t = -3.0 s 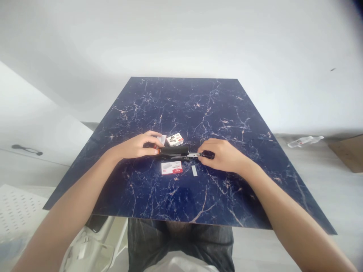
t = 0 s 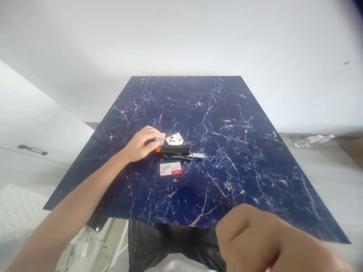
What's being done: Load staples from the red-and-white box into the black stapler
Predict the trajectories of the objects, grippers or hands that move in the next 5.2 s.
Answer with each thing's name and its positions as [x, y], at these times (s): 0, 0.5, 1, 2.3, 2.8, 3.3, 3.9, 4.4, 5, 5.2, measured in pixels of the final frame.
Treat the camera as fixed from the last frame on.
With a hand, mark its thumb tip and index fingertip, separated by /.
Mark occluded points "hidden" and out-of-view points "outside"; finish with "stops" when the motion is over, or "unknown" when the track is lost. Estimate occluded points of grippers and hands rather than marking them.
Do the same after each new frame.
black stapler with orange button: [174, 151] [175, 151] [173, 150] [175, 150] [175, 149] [175, 147] [190, 144] [187, 148] stops
red-and-white staple box: [171, 168] [171, 168] [171, 168] [171, 168] [171, 168] [171, 168] [171, 170] [174, 161] stops
left hand: [160, 143]/[165, 140] [161, 147]/[167, 144] [162, 153]/[167, 146] [167, 157]/[172, 145] [168, 156]/[173, 143] [170, 155]/[176, 139] [166, 175]/[180, 165] [172, 170]/[182, 153] [173, 169]/[182, 151] [162, 152]/[170, 137]

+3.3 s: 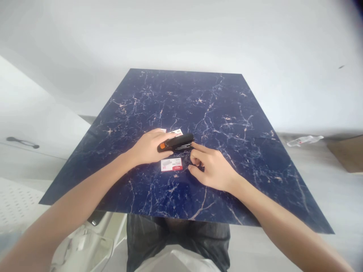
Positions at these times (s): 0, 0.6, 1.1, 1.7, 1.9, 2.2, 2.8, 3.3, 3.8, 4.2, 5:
black stapler with orange button: [176, 143] [192, 140] [189, 144] [187, 148] stops
red-and-white staple box: [171, 165] [172, 166] [175, 157] [176, 157] [175, 157] [175, 157] hidden hidden hidden hidden hidden
red-and-white staple box: [162, 131] [162, 131] [162, 131] [162, 131] [160, 138] [162, 138] [176, 154] stops
left hand: [171, 151]/[177, 135] [167, 171]/[181, 161] [173, 166]/[184, 149] [174, 165]/[184, 148] [164, 148]/[172, 133] [163, 149]/[167, 134] [175, 166]/[180, 147] [174, 150]/[179, 138] [174, 162]/[181, 140] [172, 168]/[181, 140] [172, 168]/[181, 138]
right hand: [192, 165]/[197, 167] [192, 153]/[197, 133] [187, 159]/[193, 132] [187, 166]/[190, 133] [186, 166]/[190, 133] [186, 166]/[190, 133] [187, 166]/[189, 134] [187, 166]/[189, 133] [187, 166]/[189, 134] [187, 168]/[190, 133] [184, 167]/[183, 140]

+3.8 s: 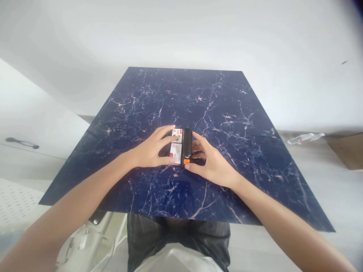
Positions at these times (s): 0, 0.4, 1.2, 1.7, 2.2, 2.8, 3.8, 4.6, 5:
black stapler with orange button: [187, 146] [187, 146] [188, 146] [211, 134] [269, 117] hidden [273, 123] stops
red-and-white staple box: [176, 153] [176, 153] [176, 153] [199, 139] [255, 126] hidden [257, 128] stops
small white-and-black box with picture: [177, 135] [177, 136] [177, 136] [197, 124] [254, 115] [258, 115] [252, 115] stops
left hand: [174, 161]/[181, 139] [171, 167]/[181, 138] [172, 167]/[180, 137] [197, 152]/[202, 126] [250, 138]/[251, 112] [242, 130]/[244, 115] [189, 150]/[191, 138] [188, 151]/[191, 137] unknown
right hand: [187, 165]/[189, 133] [187, 167]/[190, 131] [183, 167]/[183, 139] [210, 145]/[206, 127] [262, 126]/[268, 110] [252, 115]/[260, 98] [187, 160]/[185, 137] stops

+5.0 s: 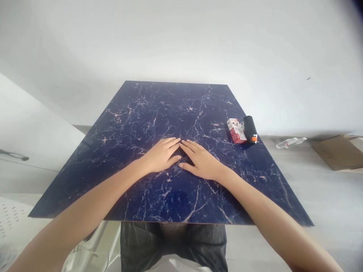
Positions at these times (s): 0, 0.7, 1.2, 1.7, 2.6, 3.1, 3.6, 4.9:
black stapler with orange button: [250, 129] [245, 123] [248, 126] [193, 121] [124, 131] [126, 130] [127, 128] [124, 127]
red-and-white staple box: [238, 134] [237, 134] [236, 134] [188, 131] [120, 134] [137, 131] [139, 141] [139, 141]
small white-and-black box with picture: [234, 124] [234, 124] [232, 124] [181, 121] [121, 124] [121, 124] [120, 125] [130, 130]
right hand: [179, 165]/[179, 144] [233, 127]/[240, 116] [242, 131]/[247, 136] [192, 126]/[197, 128] [137, 130]/[132, 120] [140, 128]/[134, 125] [143, 127]/[136, 124] [147, 126]/[140, 124]

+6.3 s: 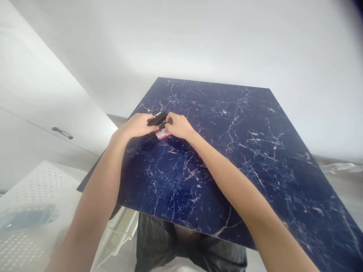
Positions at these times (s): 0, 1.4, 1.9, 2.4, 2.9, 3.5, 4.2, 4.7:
left hand: [157, 128]/[152, 128] [203, 149]/[206, 137] [206, 165]/[208, 148] [205, 161]/[208, 148] [204, 160]/[207, 148] [205, 160]/[208, 147] [206, 157]/[208, 149] [203, 153]/[206, 154]
right hand: [168, 124]/[166, 123] [209, 161]/[210, 137] [200, 172]/[199, 146] [199, 168]/[198, 145] [199, 169]/[197, 145] [200, 168]/[199, 144] [202, 165]/[199, 144] [203, 164]/[199, 145]

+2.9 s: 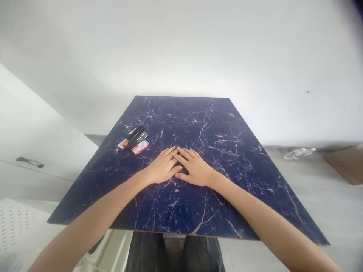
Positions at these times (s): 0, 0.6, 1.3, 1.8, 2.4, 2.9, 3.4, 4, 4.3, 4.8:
black stapler with orange button: [134, 137] [134, 137] [134, 137] [134, 137] [134, 136] [160, 148] [174, 158] stops
red-and-white staple box: [122, 144] [122, 144] [122, 144] [122, 144] hidden hidden hidden [162, 154] [165, 150] [166, 147]
red-and-white staple box: [140, 147] [140, 147] [140, 147] [140, 147] [141, 148] [160, 162] [168, 173] stops
small white-and-black box with picture: [142, 137] [142, 137] [142, 137] [142, 137] [142, 136] [166, 147] [177, 149] stops
left hand: [181, 167]/[183, 155] [181, 166]/[183, 154] [181, 164]/[183, 156] [178, 160]/[181, 160] [135, 142]/[128, 129] [161, 154]/[164, 144] [165, 166]/[170, 156] [164, 161]/[170, 152] [165, 160]/[170, 153] [164, 158]/[167, 151]
right hand: [176, 175]/[172, 154] [177, 174]/[174, 153] [178, 171]/[174, 153] [179, 170]/[174, 154] [178, 170]/[175, 157] [183, 161]/[180, 152] [189, 160]/[191, 161] [188, 162]/[189, 163] [189, 160]/[185, 145] [188, 165]/[185, 161]

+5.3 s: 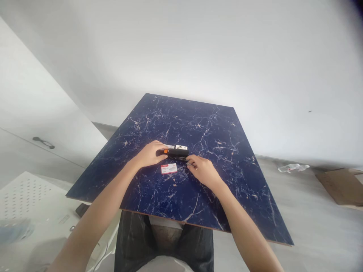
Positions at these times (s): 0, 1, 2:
silver strip of staples: [189, 162] [192, 155] [192, 158]
right hand: [190, 165]/[185, 162] [195, 156]/[190, 154] [193, 160]/[191, 159]

